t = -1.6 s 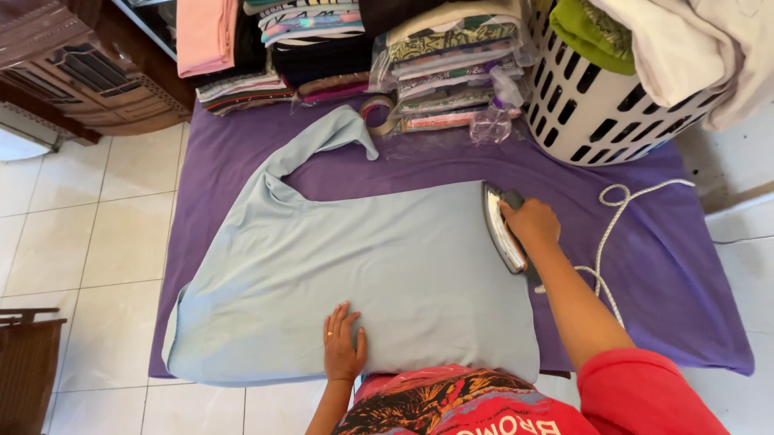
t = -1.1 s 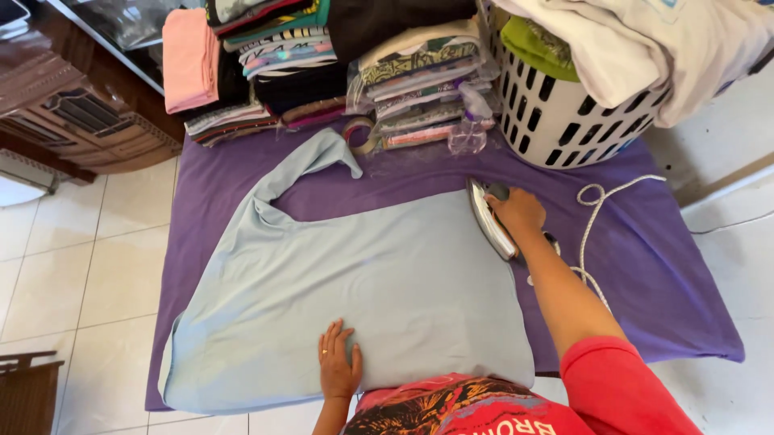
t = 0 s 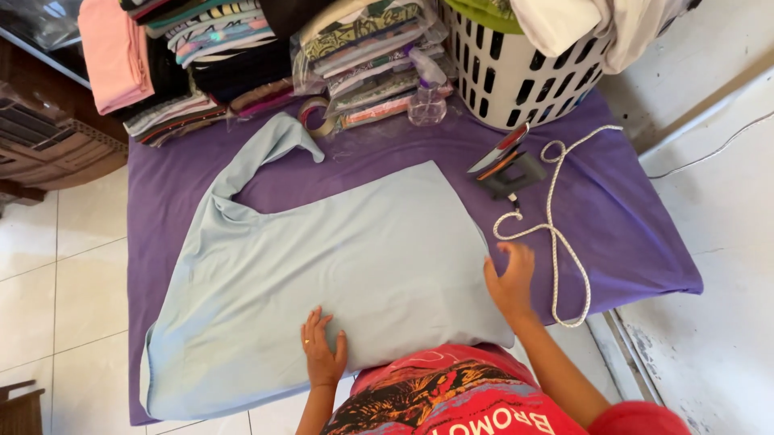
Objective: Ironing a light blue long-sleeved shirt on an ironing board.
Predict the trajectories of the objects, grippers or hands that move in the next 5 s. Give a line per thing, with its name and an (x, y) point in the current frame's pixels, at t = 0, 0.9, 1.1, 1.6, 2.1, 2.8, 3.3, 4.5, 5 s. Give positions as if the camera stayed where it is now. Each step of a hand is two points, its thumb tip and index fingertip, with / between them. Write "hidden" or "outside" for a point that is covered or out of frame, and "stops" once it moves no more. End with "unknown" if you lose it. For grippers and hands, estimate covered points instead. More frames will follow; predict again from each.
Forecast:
light blue long-sleeved shirt: (324, 280) (311, 295) (329, 305) (344, 317) (344, 310) (344, 310) (344, 310) (356, 313) (350, 302)
clothes iron with white cord: (508, 166) (508, 166) (508, 166) (508, 166) (508, 166) (508, 166) (479, 161) (300, 280) (298, 231)
left hand: (339, 332)/(330, 317) (368, 364)/(362, 362) (379, 395)/(374, 392) (394, 403)/(396, 395) (335, 372)/(337, 364) (388, 348)/(388, 340) (380, 335)/(380, 326) (264, 323)/(263, 324) (269, 325)/(270, 326)
right hand: (487, 259)/(501, 245) (475, 265)/(487, 254) (501, 288)/(513, 272) (464, 321)/(472, 299) (409, 284)/(410, 274) (500, 214)/(535, 207) (484, 180)/(499, 177) (316, 288)/(319, 275) (304, 230)/(307, 214)

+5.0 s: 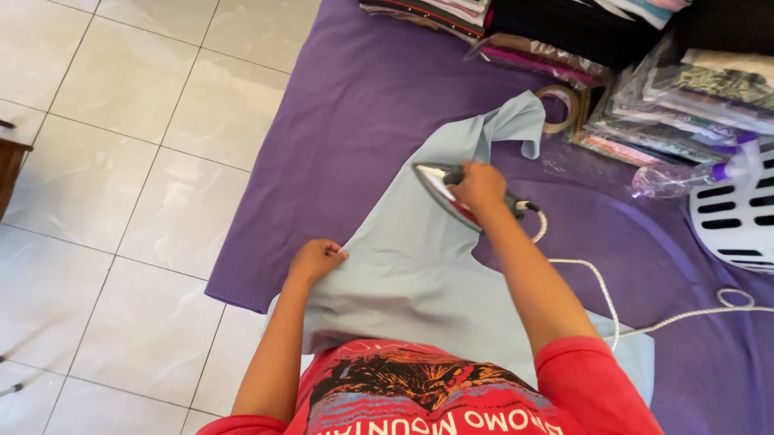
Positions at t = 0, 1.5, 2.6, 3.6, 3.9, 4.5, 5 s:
light blue long-sleeved shirt: (417, 272) (422, 287) (422, 287) (408, 288) (429, 282) stops
clothes iron with white cord: (466, 196) (461, 240) (388, 232) (372, 234) (427, 235) (430, 247) (408, 243)
left hand: (346, 255)/(339, 253) (358, 247)/(356, 232) (349, 267)/(335, 251) (339, 270)/(327, 268) stops
right hand: (450, 189)/(461, 175) (446, 257)/(459, 242) (372, 228)/(386, 216) (358, 230)/(371, 220) (417, 246)/(429, 232) (417, 258)/(430, 243) (394, 249)/(406, 237)

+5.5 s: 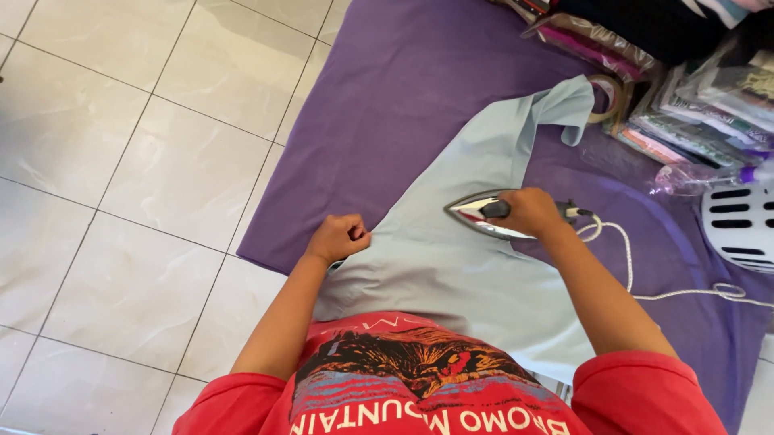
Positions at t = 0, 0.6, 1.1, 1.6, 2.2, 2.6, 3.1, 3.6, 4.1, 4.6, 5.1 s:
light blue long-sleeved shirt: (447, 260) (431, 266) (441, 265) (445, 261) (442, 258) (443, 255) (435, 259) (419, 259) (439, 259) (460, 267) (470, 270)
clothes iron with white cord: (504, 214) (422, 215) (471, 228) (513, 211) (506, 205) (497, 205) (465, 221) (411, 200) (511, 217) (482, 229) (482, 229)
left hand: (368, 235)/(352, 235) (370, 234)/(353, 234) (370, 233)/(353, 233) (371, 231)/(356, 232) (369, 231)/(359, 227) (380, 225)/(367, 221) (364, 220)/(354, 220) (356, 219)/(342, 225) (351, 217)/(349, 224) (388, 205)/(386, 197) (446, 206)/(445, 196)
right hand: (489, 221)/(502, 210) (404, 214)/(415, 206) (454, 241)/(468, 228) (503, 224)/(510, 209) (493, 215)/(505, 202) (483, 212)/(495, 196) (448, 232)/(460, 220) (388, 205)/(400, 193) (493, 223)/(505, 211) (470, 194)/(486, 195) (554, 101)/(539, 96)

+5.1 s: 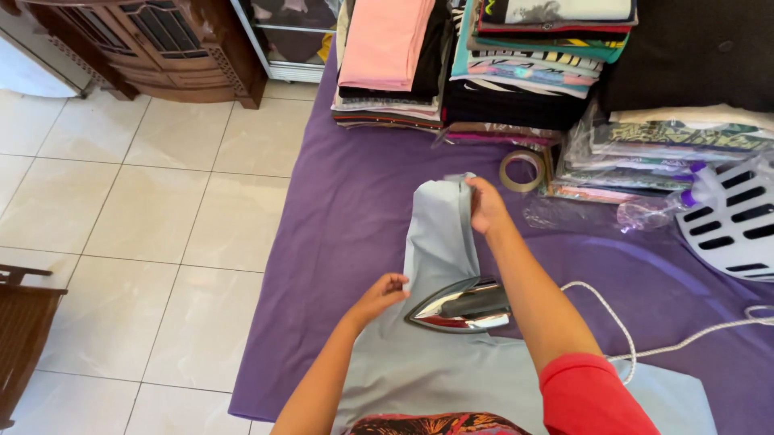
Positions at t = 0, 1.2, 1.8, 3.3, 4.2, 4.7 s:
light blue long-sleeved shirt: (447, 350) (439, 336) (427, 336) (424, 324) stops
clothes iron with white cord: (463, 306) (451, 295) (473, 290) (442, 256) (462, 274) (478, 252)
left hand: (408, 295)/(409, 284) (388, 285)/(376, 282) (372, 294)/(363, 295) (361, 306)/(353, 308) stops
right hand: (467, 180)/(457, 179) (440, 311)/(453, 293) (454, 297)/(476, 290) (425, 268)/(444, 254) (447, 289)/(464, 273) (460, 241)/(486, 241)

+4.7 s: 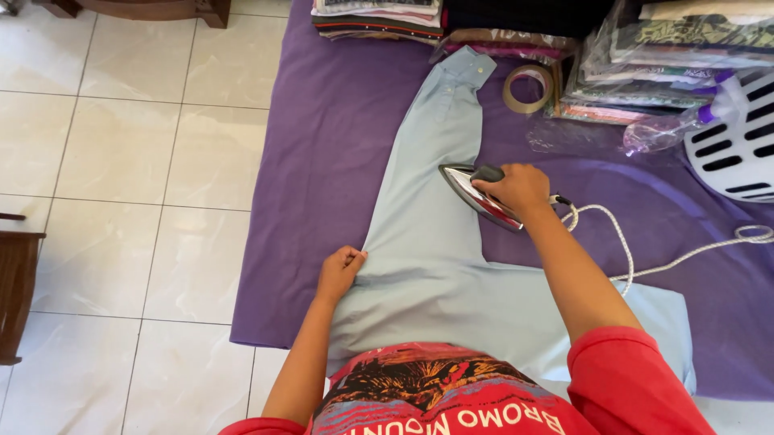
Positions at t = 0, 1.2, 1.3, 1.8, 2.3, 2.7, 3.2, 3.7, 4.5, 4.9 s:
light blue long-sleeved shirt: (435, 278) (436, 274) (438, 271) (454, 287) (450, 285) (447, 290) (424, 296) (421, 290) stops
clothes iron with white cord: (490, 196) (528, 199) (528, 199) (528, 199) (532, 212) (477, 254) (391, 255) (459, 251) (412, 254) (418, 229)
left hand: (363, 252)/(360, 259) (370, 251)/(365, 251) (370, 254)/(367, 252) (376, 289)/(366, 285) (376, 275)/(367, 275) (376, 281)/(367, 282) (351, 286)/(345, 288) (361, 274)/(308, 233) (377, 270)/(312, 239) (377, 272)/(311, 238)
right hand: (473, 184)/(501, 184) (472, 245)/(484, 241) (474, 245)/(481, 242) (506, 259)/(511, 258) (519, 188)/(549, 196) (456, 265)/(474, 251) (366, 274)/(383, 260) (441, 268)/(456, 252) (389, 258)/(409, 249) (394, 223)/(416, 218)

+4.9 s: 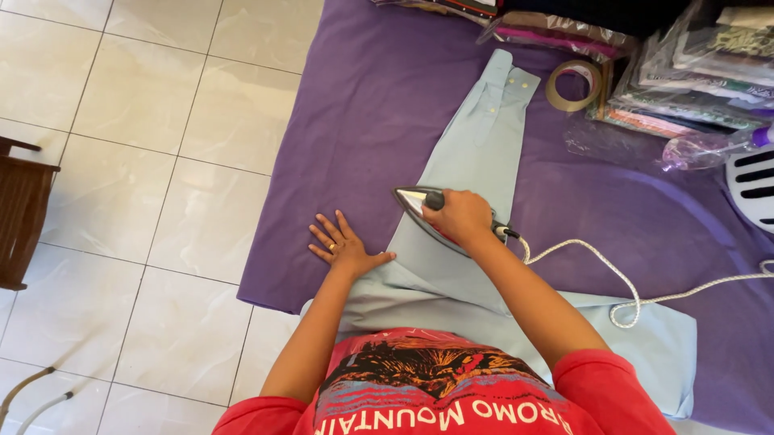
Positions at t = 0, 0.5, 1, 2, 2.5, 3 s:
clothes iron with white cord: (445, 217) (452, 193) (444, 212) (439, 231) (437, 250) (463, 195)
left hand: (395, 256)/(332, 213) (387, 268)/(334, 212) (383, 275)/(332, 212) (389, 261)/(332, 212) (385, 268)/(330, 212) (385, 270)/(332, 213)
right hand: (422, 208)/(443, 207) (437, 175)/(458, 179) (426, 201)/(443, 201) (414, 227)/(434, 225) (410, 257)/(432, 251) (445, 180)/(466, 179)

